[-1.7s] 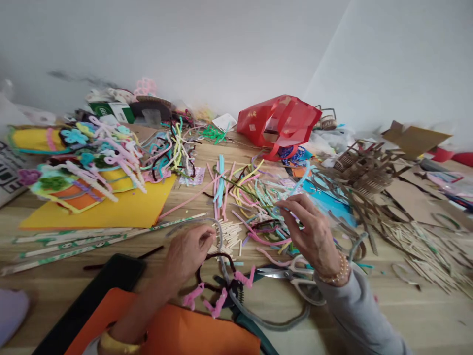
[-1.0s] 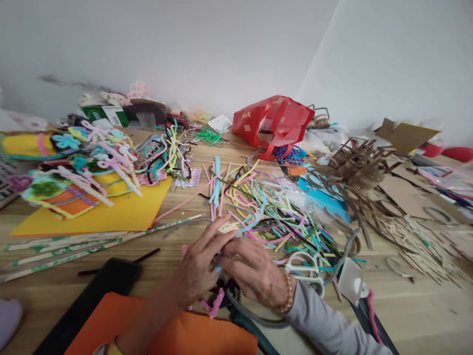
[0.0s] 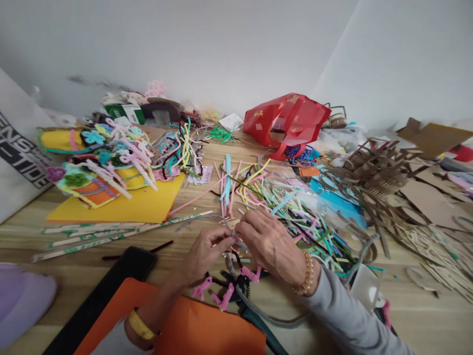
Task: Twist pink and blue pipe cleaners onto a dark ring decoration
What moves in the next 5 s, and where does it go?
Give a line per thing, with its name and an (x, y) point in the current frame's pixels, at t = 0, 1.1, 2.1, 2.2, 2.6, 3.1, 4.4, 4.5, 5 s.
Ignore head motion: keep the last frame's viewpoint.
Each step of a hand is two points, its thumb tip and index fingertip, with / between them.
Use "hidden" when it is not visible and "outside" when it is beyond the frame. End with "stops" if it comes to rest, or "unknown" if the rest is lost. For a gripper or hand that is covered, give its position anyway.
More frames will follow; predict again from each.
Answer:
light blue pipe cleaner: (276, 208) (230, 231) (235, 229) (236, 230) (227, 232) (246, 238) (235, 221) stops
left hand: (237, 239)/(237, 248) (231, 234)/(228, 241) (226, 233)/(225, 241) (226, 234)/(225, 241) (224, 234)/(222, 244) (224, 235)/(225, 244) (234, 236)/(225, 231) (233, 235)/(225, 231) (236, 234)/(234, 240)
right hand: (241, 236)/(241, 241) (238, 240)/(234, 246) (235, 230)/(233, 235) (234, 230)/(234, 238) (233, 231)/(236, 245) (250, 239)/(248, 243) (229, 233)/(230, 239) (230, 234)/(230, 237) (235, 228)/(233, 229)

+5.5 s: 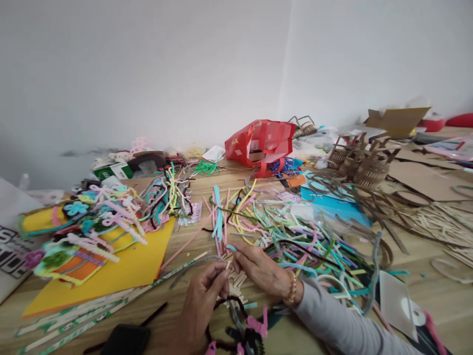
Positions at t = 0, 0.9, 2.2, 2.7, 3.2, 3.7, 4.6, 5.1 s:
light blue pipe cleaner: (231, 248) (217, 266) (217, 268) (223, 274) (217, 267) (219, 270) (225, 277) (245, 288)
small wooden stick: (228, 265) hidden hidden (227, 276) hidden hidden hidden (221, 272)
left hand: (231, 270)/(233, 282) (221, 268)/(223, 283) (224, 272)/(223, 283) (230, 283)/(228, 288) (223, 273)/(221, 281) (224, 273)/(225, 275) (230, 282)/(234, 277) (220, 278)/(224, 276)
right hand: (235, 253)/(225, 256) (229, 272)/(224, 270) (234, 274)/(234, 280) (227, 268)/(232, 277) (228, 274)/(228, 288) (227, 271)/(233, 286) (235, 278)/(236, 283) (222, 270)/(234, 288)

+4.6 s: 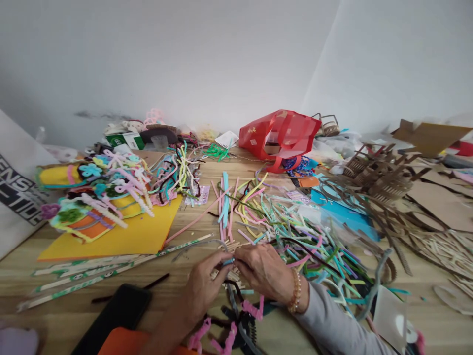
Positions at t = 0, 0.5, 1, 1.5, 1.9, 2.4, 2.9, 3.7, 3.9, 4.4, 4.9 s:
light blue pipe cleaner: (228, 261) (248, 276) (246, 280) (245, 280) (244, 277) (227, 266) (226, 262) (229, 264) (230, 264) (227, 266) (232, 289)
small wooden stick: hidden (227, 257) (229, 249) (230, 249) (230, 250) (231, 250) (231, 250) (230, 252) (231, 253) (231, 252) (241, 279)
left hand: (232, 267)/(236, 263) (224, 262)/(229, 261) (224, 260)/(230, 258) (225, 262)/(230, 261) (226, 265)/(232, 269) (223, 268)/(228, 266) (226, 255)/(235, 262) (228, 257)/(223, 259) (228, 260)/(223, 257) (228, 261)/(223, 258) (234, 283)/(230, 282)
right hand: (237, 264)/(238, 269) (228, 255)/(237, 274) (229, 258)/(230, 258) (228, 256)/(232, 260) (228, 257)/(232, 263) (226, 258)/(228, 262) (226, 259)/(225, 260) (234, 259)/(227, 262) (234, 260)/(226, 260) (234, 260)/(228, 259) (239, 272)/(241, 278)

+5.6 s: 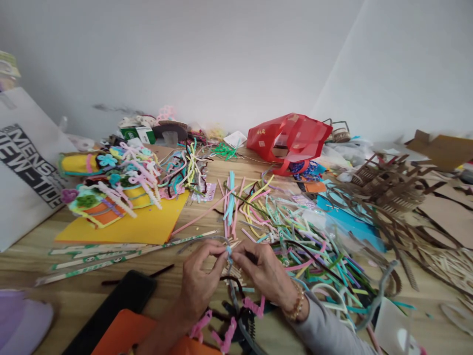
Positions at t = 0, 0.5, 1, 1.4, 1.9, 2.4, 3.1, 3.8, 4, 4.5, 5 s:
light blue pipe cleaner: (229, 256) (231, 257) (230, 259) (228, 265) (231, 276) (229, 264) (223, 257) (229, 262) (230, 259) (231, 259) (233, 262)
small wooden stick: (234, 246) (238, 248) (238, 251) (237, 255) (243, 269) (239, 261) (233, 249) (235, 254) (237, 251) hidden hidden
left hand: (226, 254)/(226, 258) (231, 252)/(227, 255) (232, 254)/(230, 251) (229, 252)/(230, 253) (238, 263)/(232, 284) (231, 255)/(228, 272) (227, 246)/(227, 261) (229, 254)/(235, 253) (230, 255)/(235, 250) (233, 257)/(235, 257) (233, 256)/(235, 257)
right hand: (233, 255)/(235, 266) (233, 255)/(232, 255) (237, 257)/(234, 260) (237, 259)/(235, 264) (241, 263)/(241, 269) (235, 255)/(239, 265) (230, 257)/(229, 259) (239, 262)/(237, 269) (239, 260)/(237, 265) (237, 252)/(238, 263) (237, 251)/(239, 262)

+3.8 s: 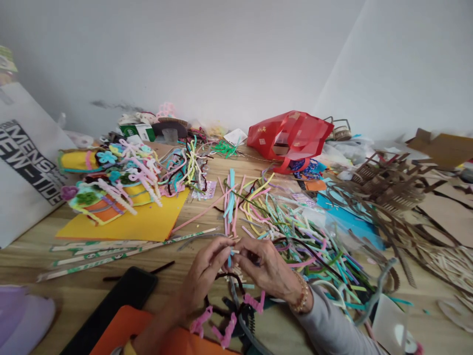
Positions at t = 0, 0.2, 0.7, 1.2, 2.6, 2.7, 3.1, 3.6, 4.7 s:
light blue pipe cleaner: (230, 258) (230, 256) (231, 256) (233, 259) (232, 270) (232, 272) (231, 280) (244, 258) (264, 265)
small wooden stick: (236, 251) (237, 248) hidden hidden (240, 259) (241, 261) (241, 268) (241, 264) (225, 238)
left hand: (229, 251)/(236, 250) (231, 252)/(235, 247) (233, 253)/(235, 254) (233, 253)/(235, 254) (237, 260)/(235, 268) (238, 262)/(236, 270) (237, 270)/(235, 275) (235, 265)/(238, 273) (217, 247)/(221, 244)
right hand: (239, 259)/(237, 266) (239, 257)/(237, 261) (237, 249)/(238, 259) (238, 248)/(239, 259) (241, 264)/(238, 269) (243, 265)/(239, 273) (243, 266)/(243, 269) (245, 259)/(244, 264) (260, 228)/(257, 237)

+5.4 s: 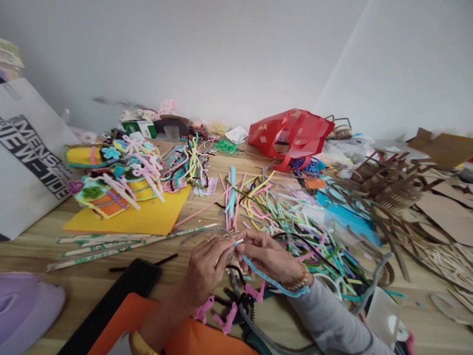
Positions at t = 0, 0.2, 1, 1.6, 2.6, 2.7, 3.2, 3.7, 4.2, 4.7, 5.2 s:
light blue pipe cleaner: (266, 278) (266, 272) (233, 263) (236, 244) (236, 245) (236, 245) (240, 260) (243, 246) (233, 244) (253, 257) (230, 256)
small wooden stick: (239, 242) (241, 241) (240, 254) hidden hidden hidden hidden hidden hidden hidden hidden
left hand: (231, 250)/(239, 247) (233, 246)/(236, 248) (237, 255)/(236, 259) (234, 248)/(240, 246) (235, 244)/(235, 251) (235, 246)/(235, 250) (240, 256)/(237, 260) (237, 249)/(240, 249) (233, 247)/(237, 245) (234, 245)/(235, 245) (235, 246)/(233, 253)
right hand: (239, 248)/(237, 249) (239, 247)/(238, 249) (244, 258)/(242, 261) (242, 245)/(246, 253) (240, 248)/(243, 254) (241, 249)/(242, 255) (245, 258)/(243, 260) (245, 248)/(245, 252) (238, 241)/(240, 246) (238, 245)/(241, 244) (239, 249)/(245, 252)

